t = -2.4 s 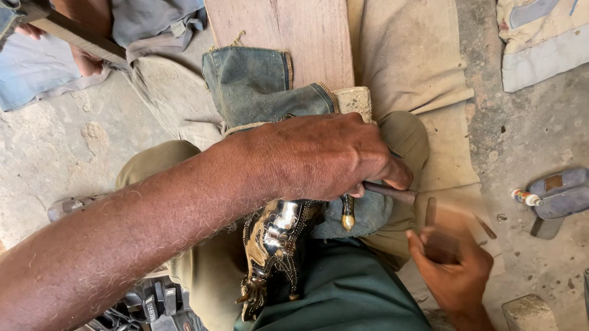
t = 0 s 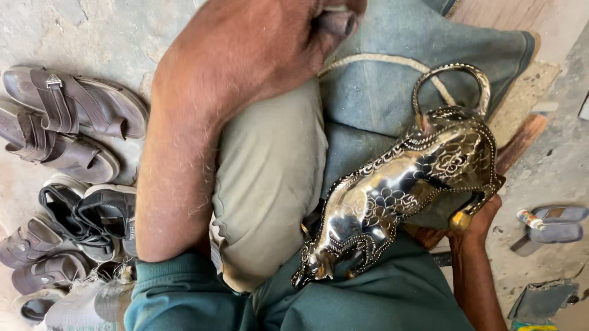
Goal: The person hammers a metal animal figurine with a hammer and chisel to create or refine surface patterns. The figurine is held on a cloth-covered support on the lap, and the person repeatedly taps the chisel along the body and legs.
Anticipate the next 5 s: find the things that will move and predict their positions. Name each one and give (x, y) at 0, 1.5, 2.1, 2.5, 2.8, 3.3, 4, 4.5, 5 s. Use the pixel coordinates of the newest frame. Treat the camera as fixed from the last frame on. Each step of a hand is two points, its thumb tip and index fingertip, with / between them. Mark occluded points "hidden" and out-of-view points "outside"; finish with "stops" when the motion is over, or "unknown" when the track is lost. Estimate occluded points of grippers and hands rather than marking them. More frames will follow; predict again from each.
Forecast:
metal chisel: (335, 22) outside outside (556, 139) (533, 133) (577, 158) (567, 231) (542, 216) (542, 223)
wooden mallet stick: (508, 158) (502, 154) outside outside outside (574, 145) (535, 236) (577, 261) (525, 257)
left hand: (331, 42)/(332, 20) outside (577, 205)/outside (540, 180)/(545, 146) (524, 179)/(523, 138) (552, 191)/(585, 147) (543, 237)/outside (519, 224)/(564, 211) (518, 230)/(571, 221)
right hand: (481, 168)/(469, 157) (465, 167)/(462, 159) outside outside outside outside (493, 241)/(517, 241) (484, 256)/(513, 258) (474, 261)/(491, 262)

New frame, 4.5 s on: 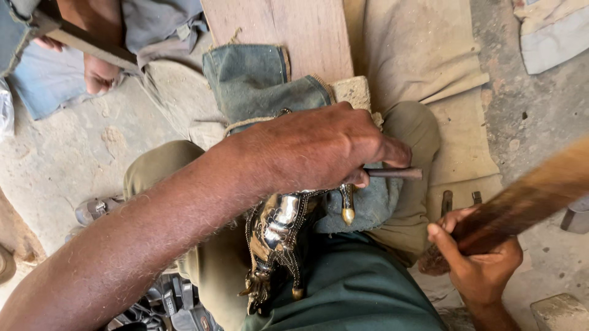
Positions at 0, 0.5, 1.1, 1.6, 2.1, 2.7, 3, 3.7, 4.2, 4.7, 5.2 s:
metal chisel: (388, 173) (385, 179) (353, 140) (377, 152) (392, 188) (312, 134) (305, 142) (319, 139) (369, 155) (381, 188) (311, 149)
wooden mallet stick: (515, 204) (472, 217) (545, 206) (549, 155) (516, 226) (515, 163) (579, 142) (439, 88) (482, 131) (555, 220) (558, 169)
left hand: (372, 185)/(406, 163) (368, 189)/(408, 169) (350, 164)/(343, 140) (361, 165)/(379, 141) (376, 172)/(406, 174) (328, 167)/(319, 133) (323, 166)/(296, 150) (334, 165)/(314, 138) (355, 175)/(369, 143) (357, 175)/(393, 175) (323, 179)/(311, 148)
right hand: (435, 229)/(457, 222) (429, 237)/(442, 231) (490, 204)/(510, 183) (481, 191)/(483, 168) (438, 219)/(454, 212) (446, 205)/(466, 181) (518, 146)/(541, 115) (510, 94)/(491, 62) (493, 174)/(499, 144) (457, 201)/(476, 196) (516, 186)/(542, 159)

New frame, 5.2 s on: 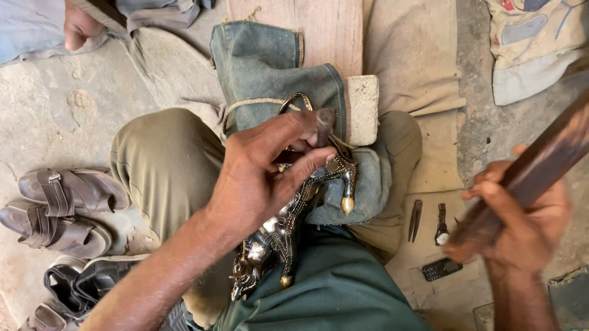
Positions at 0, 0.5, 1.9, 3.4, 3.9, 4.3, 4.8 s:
metal chisel: (323, 128) (320, 136) (339, 145) (329, 141) (318, 140) (302, 147) (299, 146)
wooden mallet stick: (526, 177) (484, 76) (413, 94) (526, 182) (562, 81) (409, 91) (475, 70)
left hand: (331, 159)/(323, 127) (326, 159)/(310, 136) (342, 168)/(341, 138) (337, 166)/(338, 133) (323, 165)/(311, 132) (319, 166)/(296, 152) (318, 167)/(297, 154)
right hand: (490, 189)/(514, 167) (515, 158)/(510, 128) (475, 162)/(493, 147) (449, 216)/(468, 207) (518, 163)/(517, 156) (519, 145)/(496, 118) (488, 145)/(478, 105)

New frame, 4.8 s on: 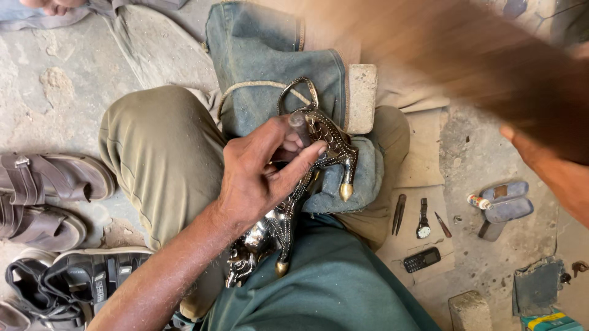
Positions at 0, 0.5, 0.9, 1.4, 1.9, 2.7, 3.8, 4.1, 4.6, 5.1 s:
metal chisel: (301, 130) (341, 133) (345, 138) (309, 135) (326, 129) (355, 120) (316, 125) (309, 130) (326, 114) (337, 117)
wooden mallet stick: (469, 60) (448, 137) (470, 131) (414, 88) (403, 156) (552, 127) (427, 95) (515, 66) (515, 61) (436, 105)
left hand: (319, 151)/(299, 137) (337, 158)/(335, 128) (340, 163)/(349, 129) (320, 159)/(305, 141) (304, 165)/(296, 149) (355, 144)/(355, 104) (332, 146)/(315, 127) (329, 143)/(307, 133) (342, 138)/(317, 124) (346, 138)/(331, 112)
right hand: (479, 131)/(469, 93) (495, 174)/(508, 146) (493, 179)/(499, 149) (485, 154)/(492, 108) (489, 178)/(464, 114) (487, 158)/(510, 121) (472, 143)/(473, 100) (475, 145)/(481, 111) (490, 117)/(505, 97) (478, 130)/(484, 110)

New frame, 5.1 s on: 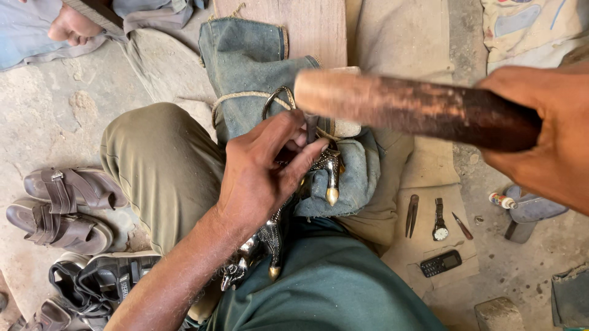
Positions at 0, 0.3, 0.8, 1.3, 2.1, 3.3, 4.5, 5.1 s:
metal chisel: (311, 128) (330, 125) (348, 136) (331, 133) (308, 125) (210, 42) (186, 248) (234, 180)
wooden mallet stick: (416, 109) (444, 76) (543, 182) (527, 197) (472, 79) (388, 218) stops
engraved metal bull figurine: (272, 202) (272, 202) (272, 202) (272, 202) (272, 202) (272, 202) (270, 173) (283, 170)
left hand: (322, 148)/(304, 123) (332, 151)/(326, 120) (343, 156)/(354, 125) (342, 159)/(345, 131) (320, 147)/(303, 117) (245, 18)/(233, 10) (223, 225)/(220, 213) (242, 191)/(235, 165)
right hand: (471, 131)/(475, 110) (463, 147)/(471, 128) (488, 171)/(503, 176) (500, 170)/(514, 168) (482, 148)/(475, 97) (355, 127)/(371, 91) (331, 181)/(347, 129) (393, 160)/(409, 122)

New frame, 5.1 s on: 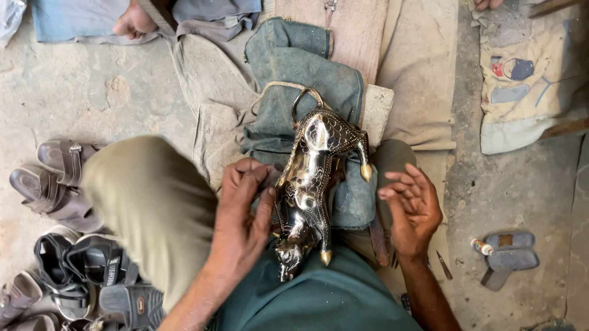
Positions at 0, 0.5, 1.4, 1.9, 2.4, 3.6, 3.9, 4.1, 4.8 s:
metal chisel: (268, 180) (311, 118) (347, 120) (357, 123) (351, 148) (343, 138) (355, 131) (360, 133) (361, 153)
wooden mallet stick: (378, 239) (396, 211) (489, 151) (478, 159) (440, 180) (417, 162) (442, 143) (430, 157) (431, 193)
left hand: (272, 190)/(273, 169) (317, 147)/(316, 131) (344, 141)/(356, 106) (350, 143)/(368, 109) (333, 154)/(357, 133) (341, 151)/(346, 128) (344, 146)/(359, 118) (349, 148)/(364, 123) (349, 159)/(381, 149)
right hand: (389, 191)/(406, 163) (385, 231)/(405, 196) (452, 213)/(485, 192) (439, 213)/(466, 202) (437, 214)/(458, 205) (439, 196)/(464, 188) (442, 195)/(460, 184) (432, 202)/(449, 194) (406, 224)/(420, 218)

